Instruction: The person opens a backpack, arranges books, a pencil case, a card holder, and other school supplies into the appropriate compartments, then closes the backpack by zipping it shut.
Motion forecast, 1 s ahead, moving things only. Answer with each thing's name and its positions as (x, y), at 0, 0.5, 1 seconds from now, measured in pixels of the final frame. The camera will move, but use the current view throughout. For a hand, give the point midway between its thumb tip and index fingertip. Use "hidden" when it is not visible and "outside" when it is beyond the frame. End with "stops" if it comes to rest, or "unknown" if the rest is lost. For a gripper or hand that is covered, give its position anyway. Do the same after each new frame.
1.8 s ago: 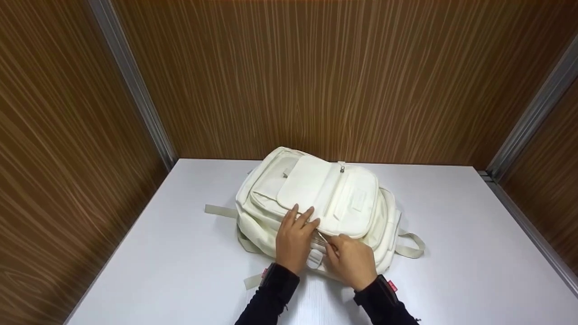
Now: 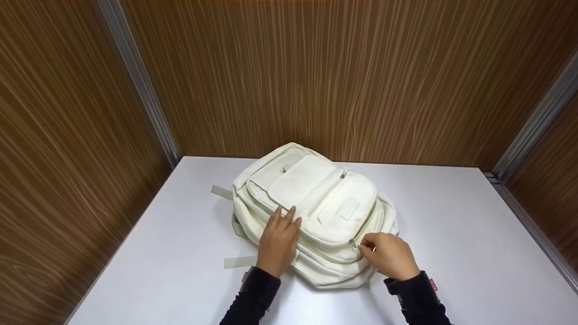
left hand: (307, 225) (346, 242) unknown

